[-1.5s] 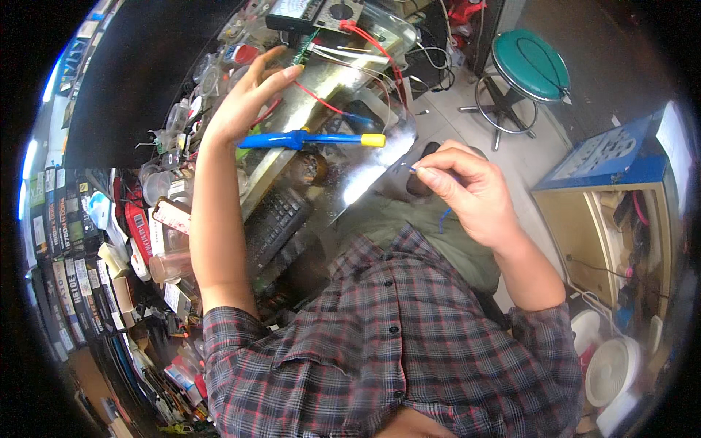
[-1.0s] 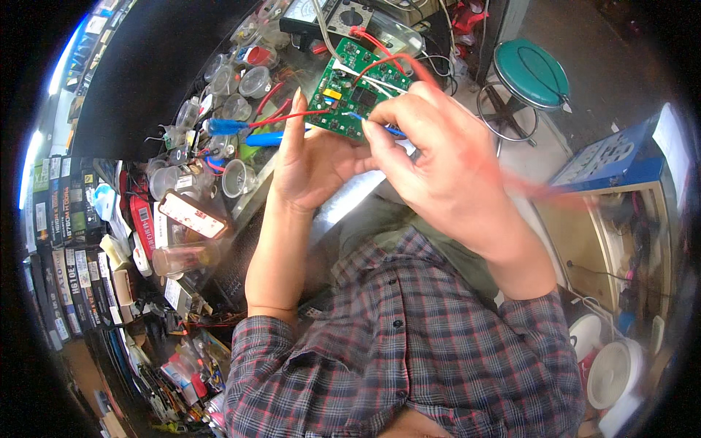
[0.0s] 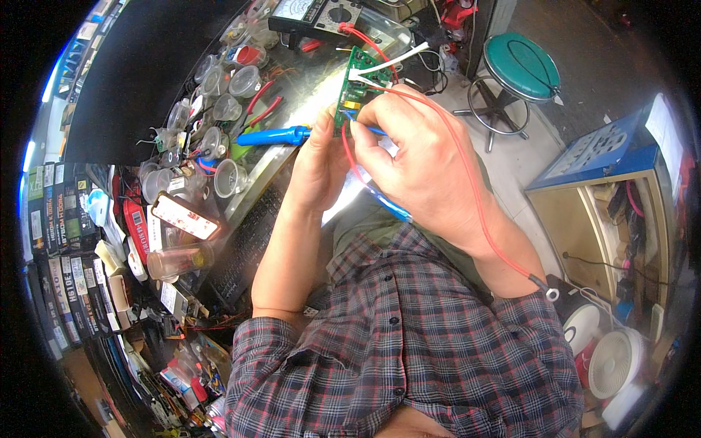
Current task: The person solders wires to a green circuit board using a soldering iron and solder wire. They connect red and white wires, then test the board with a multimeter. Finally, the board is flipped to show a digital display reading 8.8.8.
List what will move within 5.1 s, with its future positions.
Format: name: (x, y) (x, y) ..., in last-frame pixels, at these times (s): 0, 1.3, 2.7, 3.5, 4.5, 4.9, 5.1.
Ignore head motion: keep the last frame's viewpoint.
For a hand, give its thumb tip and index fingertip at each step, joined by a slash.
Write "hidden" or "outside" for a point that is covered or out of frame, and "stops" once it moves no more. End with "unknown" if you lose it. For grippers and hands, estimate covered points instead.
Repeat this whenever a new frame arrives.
green circuit board with attached leads: (359, 83) (297, 68) (300, 75) stops
short blue wire: (372, 129) hidden (347, 89) stops
left hand: (316, 110)/(363, 95) (306, 89)/(277, 54) (273, 72)/(249, 55) (367, 230)/(354, 217) (350, 232)/(351, 219) (343, 231)/(345, 222) (339, 229)/(344, 223)
right hand: (363, 132)/(378, 130) (317, 85)/(323, 77) (411, 114)/(412, 103) (436, 74)/(437, 69) outside stops

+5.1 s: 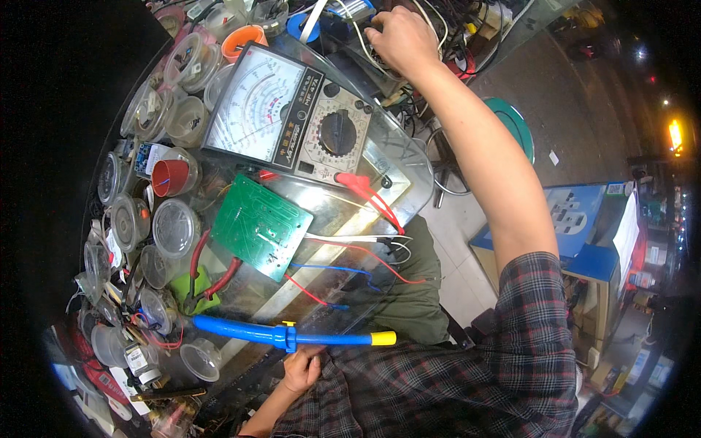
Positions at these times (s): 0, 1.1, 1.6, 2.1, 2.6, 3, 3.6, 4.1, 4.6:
piece of solder wire: hidden hidden hidden (407, 91) (406, 102) (366, 130) hidden hidden hidden
green and black soldering iron: hidden hidden hidden hidden outside outside (466, 28) (442, 54) (435, 61)
left hand: (317, 356)/(319, 347) (318, 351)/(319, 345) (318, 352)/(317, 344) (346, 414)/(344, 399) (421, 169)/(376, 129) (370, 129)/(365, 140) (350, 139)/(340, 138) (338, 147)/(331, 149) (332, 142)/(326, 143)
right hand: (369, 28)/(378, 23) (373, 22)/(376, 23) (381, 35)/(383, 33) (407, 65)/(406, 81) (423, 71)/(411, 89) outside/(389, 16) (499, 32)/(480, 26) (482, 58)/(463, 53) (472, 62)/(454, 58)

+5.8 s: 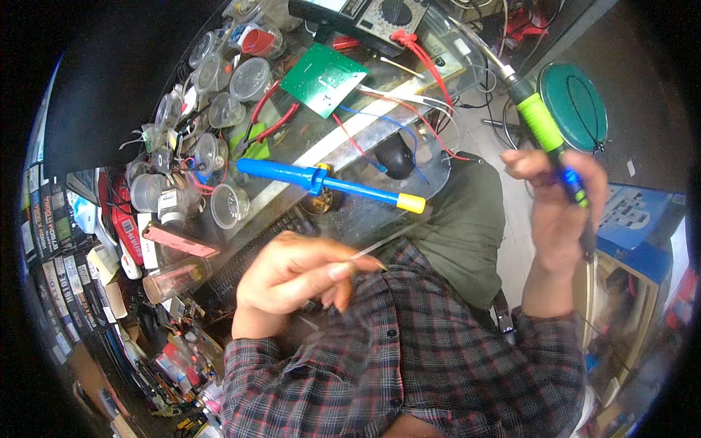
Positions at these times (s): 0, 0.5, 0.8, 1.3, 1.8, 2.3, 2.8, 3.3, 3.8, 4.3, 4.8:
piece of solder wire: (378, 243) (353, 210) (365, 175) (324, 148) (296, 128) (301, 124) (302, 124) (306, 123) stops
green and black soldering iron: (541, 125) (420, 155) (418, 110) (394, 77) (445, 126) (424, 134) (421, 134) stops
left hand: (342, 265)/(368, 259) (304, 233)/(333, 229) (318, 221)/(313, 176) (311, 162)/(306, 141) (283, 136)/(280, 135) (284, 132)/(282, 133) stops
right hand: (585, 231)/(559, 142) (425, 218)/(426, 193) (425, 180)/(423, 157) (412, 148)/(405, 106) (481, 147)/(468, 125) (450, 156)/(443, 131) (444, 154)/(438, 129) (446, 149)/(437, 127) (445, 148)/(436, 126) (447, 150)/(438, 127) (441, 153)/(434, 129)

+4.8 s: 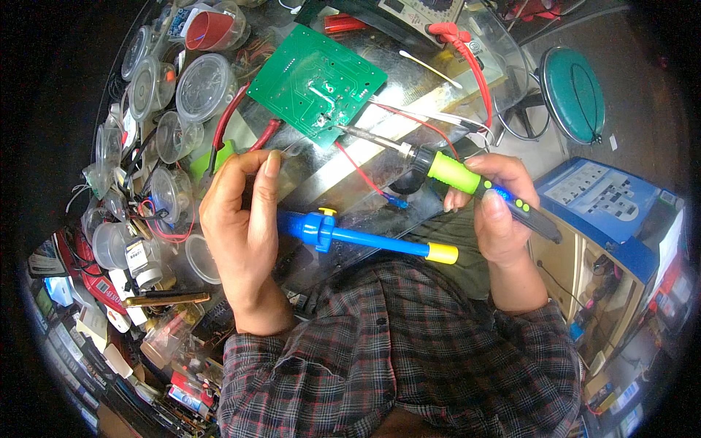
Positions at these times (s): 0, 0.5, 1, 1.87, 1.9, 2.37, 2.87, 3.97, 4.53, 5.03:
piece of solder wire: (294, 145) (295, 145) (297, 145) (301, 141) (301, 141) (301, 141) (303, 140) hidden (276, 138) (194, 187)
green and black soldering iron: (455, 173) (454, 175) (456, 173) (457, 170) (457, 170) (463, 172) (456, 174) (456, 179) (512, 189) (584, 92)
left hand: (270, 162)/(266, 161) (274, 161)/(271, 159) (277, 161)/(272, 157) (282, 157)/(277, 155) stops
right hand: (482, 198)/(470, 160) (479, 203)/(469, 163) (480, 199)/(471, 162) (485, 190)/(472, 154) (485, 190)/(473, 154) (490, 201)/(479, 158) (482, 205)/(471, 160) (481, 206)/(472, 166) (549, 229)/(528, 172) (580, 106)/(586, 91)

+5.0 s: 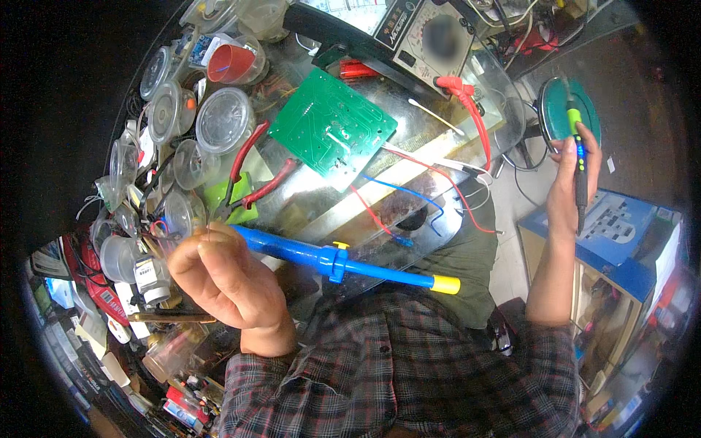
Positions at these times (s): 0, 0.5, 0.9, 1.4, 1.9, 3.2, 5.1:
green circuit board with attached leads: (333, 129) (333, 129) (333, 129) (333, 129) (321, 129) (523, 329) (444, 328)
short blue wire: (411, 193) (411, 193) (411, 193) (411, 193) (375, 170) (528, 334) hidden
piece of solder wire: (214, 221) (215, 242) (247, 253) (209, 239) (214, 268) hidden hidden
green and black soldering iron: (575, 125) outside hidden hidden hidden hidden hidden
left hand: (202, 249)/(205, 241) (210, 265)/(215, 258) (217, 278)/(223, 265) (196, 264)/(202, 251) (207, 289)/(192, 277) (261, 151)/(248, 153) (435, 398)/(477, 290)
right hand: (571, 139)/(577, 122) outside unknown

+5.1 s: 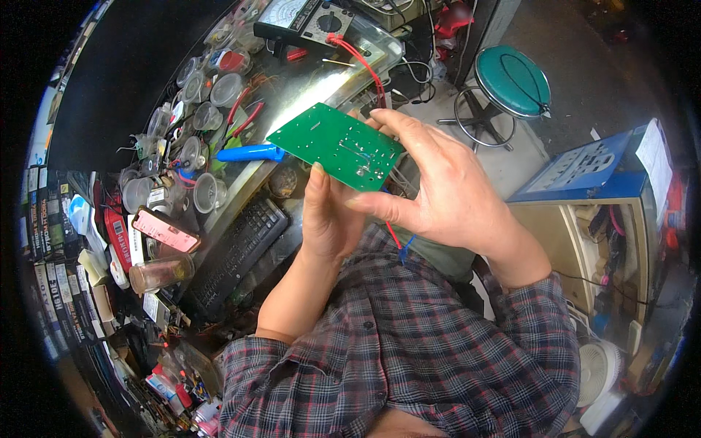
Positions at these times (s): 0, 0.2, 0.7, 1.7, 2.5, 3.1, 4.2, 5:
green circuit board with attached leads: (335, 146) (327, 151) (291, 150) (296, 157) (306, 155) (315, 145) (336, 157) (355, 181)
short blue wire: hidden (385, 207) (321, 225) (324, 233) (315, 231) (244, 280) hidden hidden
left hand: (309, 162)/(352, 114) (289, 168)/(337, 110) (224, 176)/(325, 114) (229, 184)/(335, 120) (255, 186)/(332, 128) (331, 183)/(253, 127) (356, 199)/(290, 165) (357, 216)/(313, 171)
right hand: (354, 211)/(379, 111) (354, 222)/(373, 114) (395, 223)/(401, 181) (393, 228)/(392, 202) (520, 371)/(573, 340) (549, 435)/(608, 435) (401, 165)/(408, 113) (402, 198)/(382, 168)

